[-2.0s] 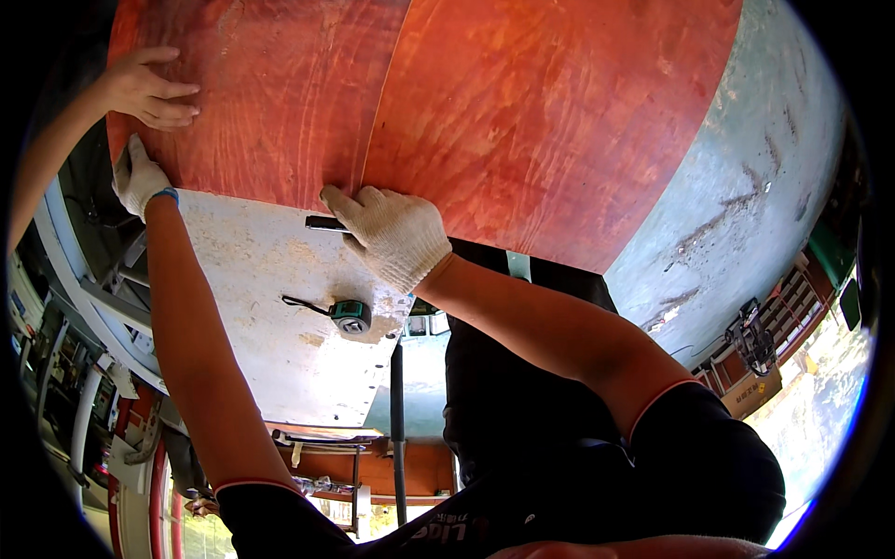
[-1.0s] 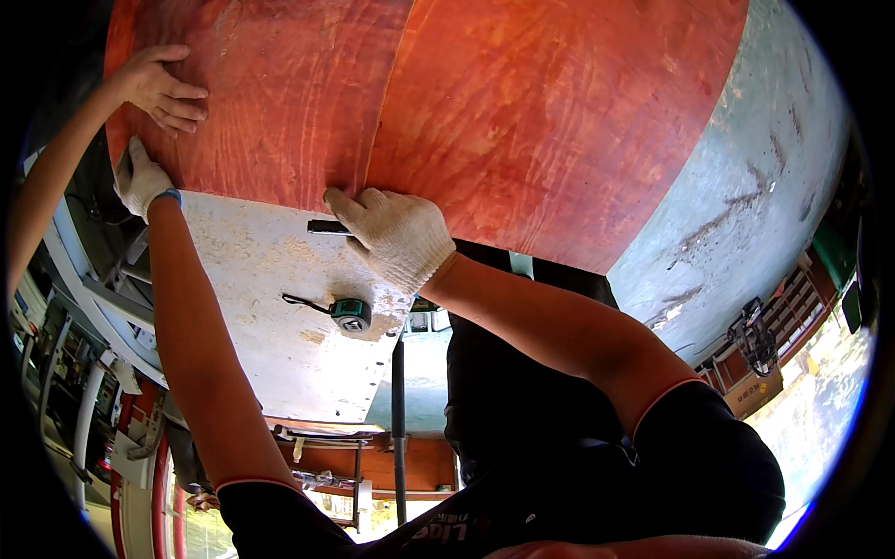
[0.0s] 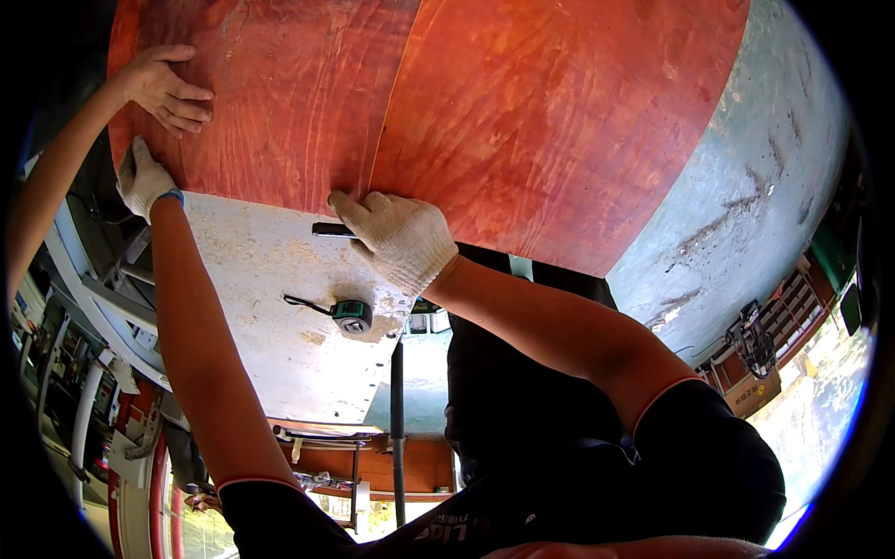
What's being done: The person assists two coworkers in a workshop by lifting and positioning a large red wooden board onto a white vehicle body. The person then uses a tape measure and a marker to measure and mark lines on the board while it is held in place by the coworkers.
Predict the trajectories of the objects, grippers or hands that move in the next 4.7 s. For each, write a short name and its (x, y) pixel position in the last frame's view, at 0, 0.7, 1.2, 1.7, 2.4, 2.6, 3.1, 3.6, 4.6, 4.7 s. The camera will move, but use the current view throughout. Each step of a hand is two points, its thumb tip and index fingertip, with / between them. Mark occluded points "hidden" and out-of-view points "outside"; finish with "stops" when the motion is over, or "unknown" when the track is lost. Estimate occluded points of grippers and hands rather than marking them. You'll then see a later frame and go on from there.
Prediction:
black marker pen: (334, 229) (333, 228) (326, 219) (330, 214) (463, 175) (415, 203) (408, 189) (449, 59) hidden hidden
left hand: (136, 140)/(134, 144) (149, 143)/(132, 154) (203, 131)/(173, 129) (326, 94)/(285, 47) (329, 79)/(286, 30) (325, 80)/(282, 31) (322, 80)/(283, 32) (319, 70)/(298, 25) (314, 86)/(268, 57) (312, 84)/(270, 64)
right hand: (359, 236)/(344, 201) (359, 230)/(345, 202) (348, 229)/(335, 196) (352, 232)/(338, 197) (431, 188)/(426, 194) (398, 219)/(394, 208) (392, 210)/(388, 196) (426, 79)/(418, 68) outside unknown

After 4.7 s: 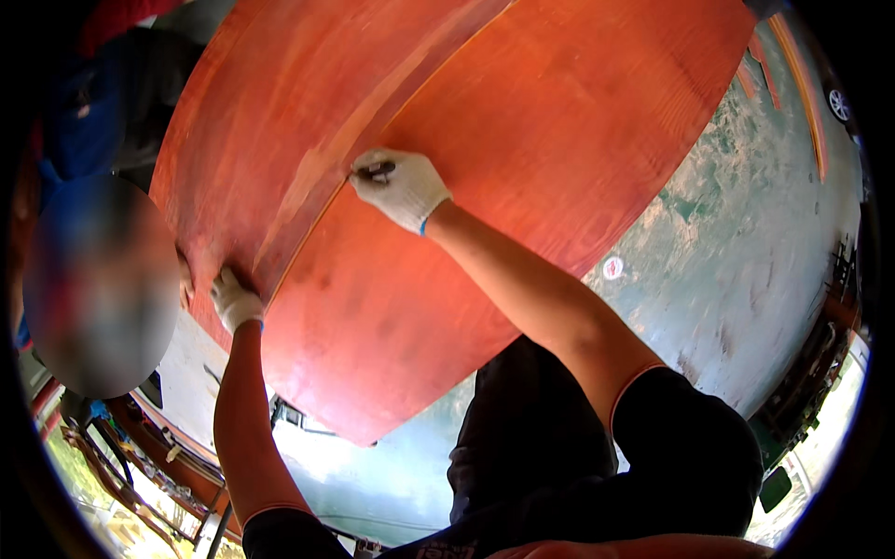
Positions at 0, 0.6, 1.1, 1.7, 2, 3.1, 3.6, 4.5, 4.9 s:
large orange-red plywood board: (517, 182) (517, 182) (517, 182) (517, 182) (517, 182) (517, 182) (517, 182) (505, 135) (525, 134)
black marker pen: (373, 170) (461, 68) (528, 6) outside outside outside (715, 120) (705, 144) (705, 141)
left hand: (242, 289)/(227, 266) (260, 278)/(233, 281) (318, 167)/(296, 168) outside outside outside/(501, 6) (591, 43)/(548, 34) (461, 352)/(463, 317) (476, 362)/(469, 335)
right hand: (360, 182)/(361, 179) (447, 74)/(447, 76) (532, 4)/(530, 4) outside outside outside (707, 112)/(710, 129) (701, 121)/(690, 132) (693, 115)/(686, 116)

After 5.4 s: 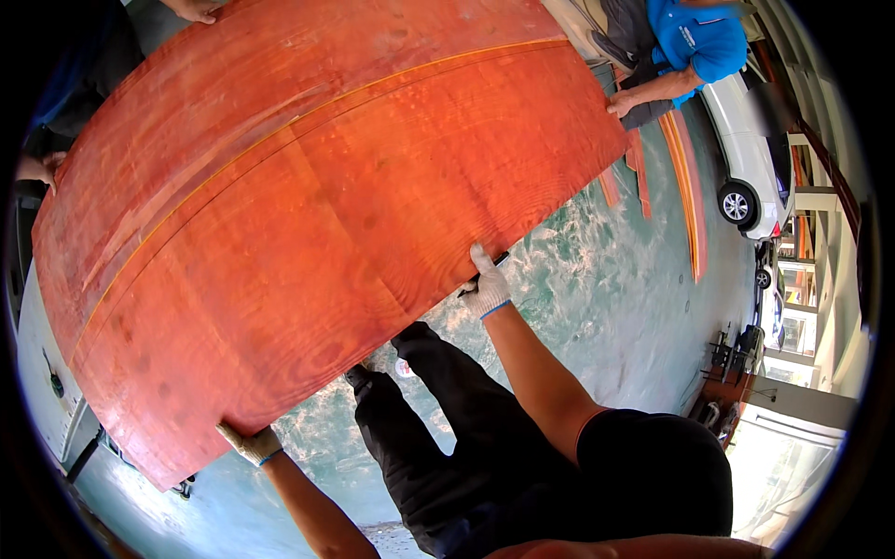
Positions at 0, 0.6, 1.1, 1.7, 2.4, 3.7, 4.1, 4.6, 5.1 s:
large orange-red plywood board: (350, 238) (296, 282) (293, 286) (269, 303) (316, 286) (277, 303) (273, 328) (263, 348) (255, 359)
dark red plywood board with pale streak: (252, 84) (252, 84) (252, 84) (252, 84) (192, 153) (130, 201) (115, 219) (98, 241) (100, 253)
black marker pen: (484, 273) (495, 294) (508, 298) (375, 374) (442, 341) (400, 389) (356, 416) (302, 450) (298, 460)
left hand: (217, 424)/(218, 401) (227, 433)/(228, 409) (232, 433)/(232, 408) (234, 431)/(236, 409) (233, 434)/(239, 408) (205, 477)/(214, 465) (191, 483)/(198, 470) (107, 396)/(119, 388) (101, 393)/(115, 386)
right hand: (475, 244)/(471, 245) (494, 265)/(480, 266) (492, 272)/(486, 290) (368, 390)/(365, 388) (432, 329)/(435, 335) (386, 362)/(383, 369) (344, 393)/(345, 397) (296, 432)/(300, 442) (292, 439)/(295, 443)

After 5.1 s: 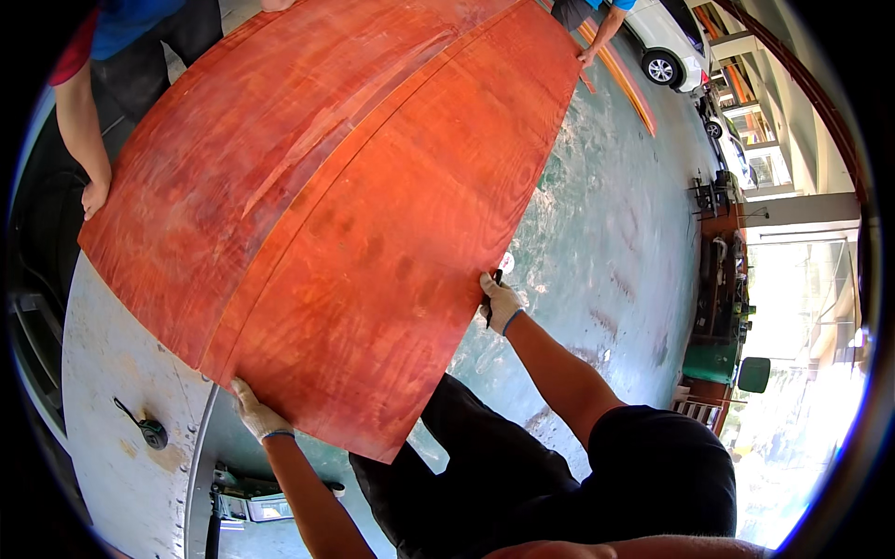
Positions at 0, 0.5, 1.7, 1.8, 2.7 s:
large orange-red plywood board: (420, 224) (405, 236) stops
dark red plywood board with pale streak: (273, 126) (244, 167) (214, 186) stops
black marker pen: (494, 293) (497, 287) (243, 410) (262, 411) hidden
green and black tape measure: (154, 433) (154, 433) (260, 436) (275, 441) (337, 416)
left hand: (233, 379)/(243, 369) (246, 380)/(251, 373) (280, 442)/(251, 418) (296, 443)/(271, 416) (310, 391)/(329, 393)
right hand: (483, 272)/(483, 282) (491, 270)/(492, 283) (242, 429)/(246, 416) (265, 435)/(271, 421) (114, 249)/(100, 216)

